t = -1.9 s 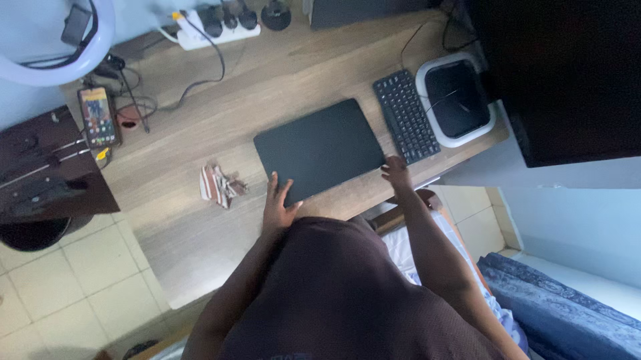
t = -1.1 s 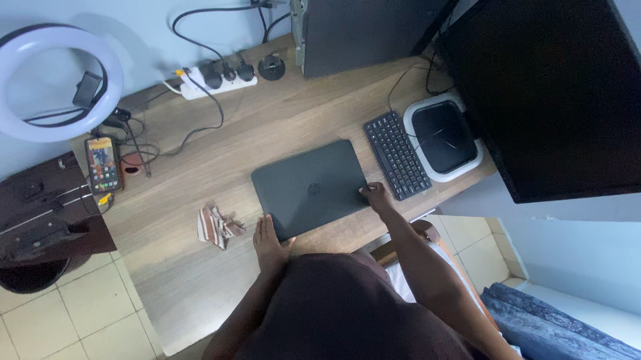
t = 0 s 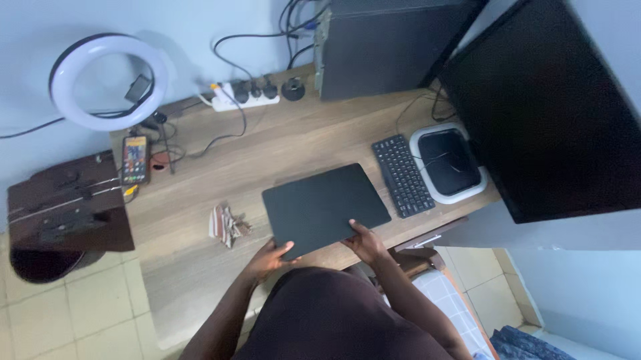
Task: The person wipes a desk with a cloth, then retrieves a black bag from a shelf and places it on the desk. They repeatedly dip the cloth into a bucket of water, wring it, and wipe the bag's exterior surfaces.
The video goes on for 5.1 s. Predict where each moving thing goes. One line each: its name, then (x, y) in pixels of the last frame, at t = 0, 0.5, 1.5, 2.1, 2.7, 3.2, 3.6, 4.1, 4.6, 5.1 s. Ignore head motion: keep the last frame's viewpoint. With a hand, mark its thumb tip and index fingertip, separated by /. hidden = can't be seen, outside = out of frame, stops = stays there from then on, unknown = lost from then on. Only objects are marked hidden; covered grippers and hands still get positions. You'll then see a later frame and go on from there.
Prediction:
dark HP laptop: (327, 210) (368, 118) (401, 52) (406, 41) outside outside outside outside outside hidden
left hand: (290, 243)/(289, 238) (303, 159)/(305, 160) outside outside outside outside outside (380, 43)/(378, 25) (293, 249)/(289, 250) (231, 236)/(220, 219)
right hand: (352, 220)/(343, 219) (403, 151)/(398, 147) (434, 77)/(418, 80) (436, 72)/(422, 76) (418, 16)/(403, 31) (420, 6)/(401, 28) (406, 7)/(388, 32) (391, 18)/(377, 36) (321, 228)/(329, 230) (321, 203)/(322, 206)

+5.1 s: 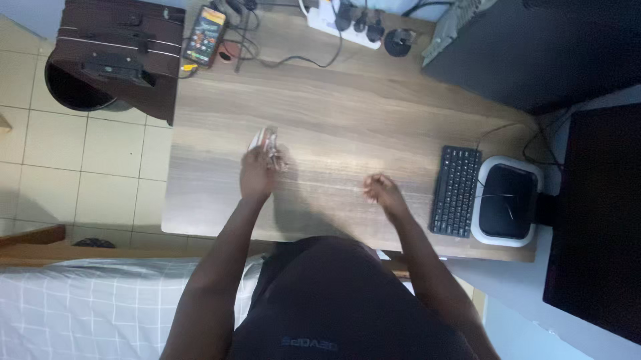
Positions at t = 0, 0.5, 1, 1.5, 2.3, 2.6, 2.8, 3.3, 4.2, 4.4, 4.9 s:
brown and white striped cloth: (267, 147) (330, 192) (365, 164) (279, 99) (230, 92) (233, 160) (245, 175) (226, 112) (232, 154) (268, 166) (280, 195)
left hand: (270, 167)/(267, 145) (320, 214)/(323, 206) (220, 191)/(219, 168) (219, 199)/(222, 173) (223, 200)/(221, 172) (213, 193)/(217, 179) (209, 171)/(215, 161) (165, 191)/(168, 181) (151, 169)/(154, 159) (197, 191)/(198, 176) (216, 208)/(217, 194)
right hand: (368, 180)/(367, 183) (322, 214)/(322, 197) (355, 176)/(361, 164) (281, 121)/(274, 103) (239, 110)/(228, 97) (243, 174)/(233, 161) (253, 193)/(241, 181) (223, 136)/(221, 122) (229, 158)/(234, 150) (268, 167)/(272, 162) (278, 194)/(283, 188)

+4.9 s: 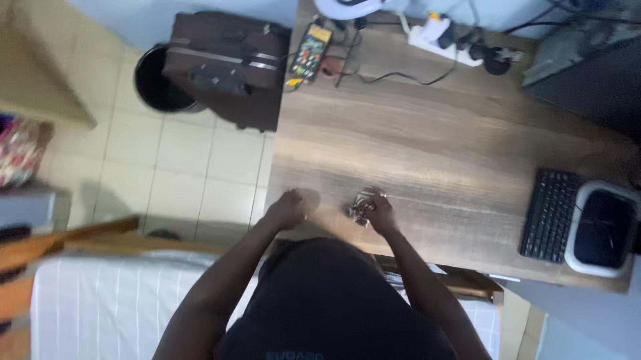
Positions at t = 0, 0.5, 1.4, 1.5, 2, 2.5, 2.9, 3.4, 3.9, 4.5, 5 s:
brown and white striped cloth: (362, 207) (310, 212) (221, 192) (210, 183) (163, 145) (187, 109) (187, 22) outside (93, 4) outside outside
left hand: (304, 217)/(304, 203) (303, 215)/(305, 206) (199, 179)/(210, 181) (182, 176)/(189, 180) (116, 147)/(124, 140) (142, 95)/(153, 95) (144, 14)/(151, 11) outside outside outside outside
right hand: (364, 207)/(367, 201) (320, 206)/(313, 205) (239, 179)/(235, 175) (232, 174)/(227, 169) (193, 136)/(187, 135) (217, 91)/(218, 87) (231, 1)/outside outside outside outside outside

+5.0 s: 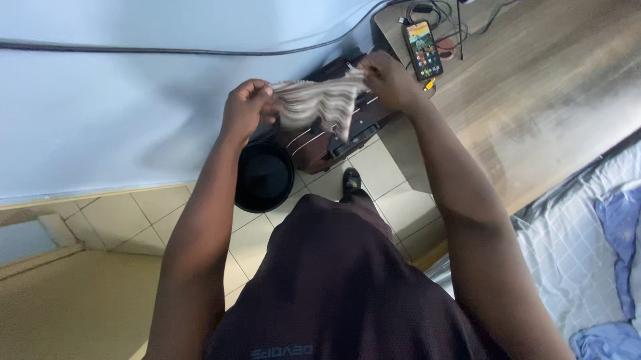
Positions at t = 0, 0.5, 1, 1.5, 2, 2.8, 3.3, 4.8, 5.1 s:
brown and white striped cloth: (320, 103) (341, 103) (336, 112) (338, 117) (333, 121) (342, 114) (342, 114) hidden hidden
left hand: (270, 87)/(275, 85) (331, 164)/(328, 160) (301, 140)/(298, 134) (306, 133)/(293, 121) (308, 130)/(301, 113) (318, 140)/(315, 114) (380, 214)/(382, 213) outside outside
right hand: (366, 74)/(361, 68) (382, 123)/(387, 111) (385, 119)/(380, 110) (381, 136)/(380, 126) (339, 98)/(335, 84) (408, 164)/(408, 157) (423, 254)/(416, 245) outside outside

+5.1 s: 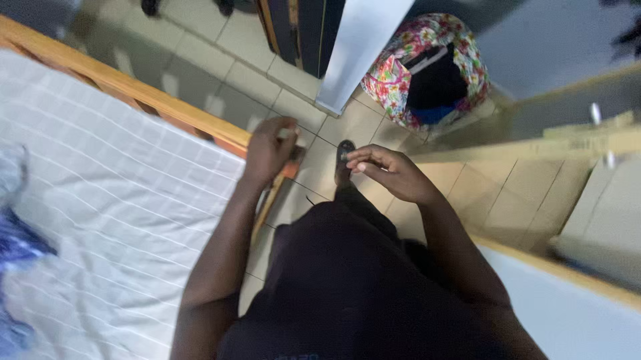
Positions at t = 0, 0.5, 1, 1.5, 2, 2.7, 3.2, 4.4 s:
left hand: (295, 133)/(292, 123) (291, 110)/(285, 112) (277, 14)/(274, 9) outside outside outside outside unknown
right hand: (360, 167)/(349, 159) (362, 64)/(346, 59) outside outside outside outside outside unknown

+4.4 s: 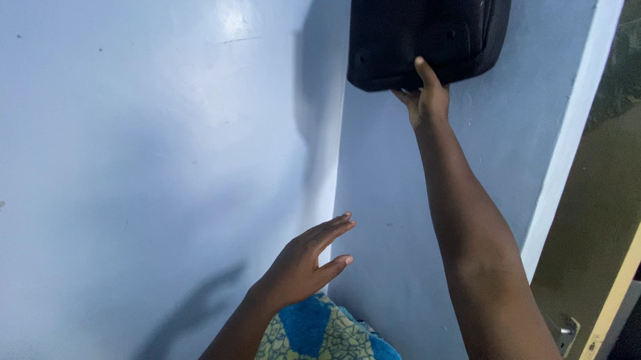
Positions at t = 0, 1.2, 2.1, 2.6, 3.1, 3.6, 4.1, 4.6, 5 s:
black laptop bag: (426, 38) outside outside outside outside outside outside outside outside
left hand: (351, 263)/(351, 224) (333, 264)/(331, 280) outside outside outside outside outside outside outside
right hand: (415, 62)/(444, 69) outside outside outside outside outside outside outside outside

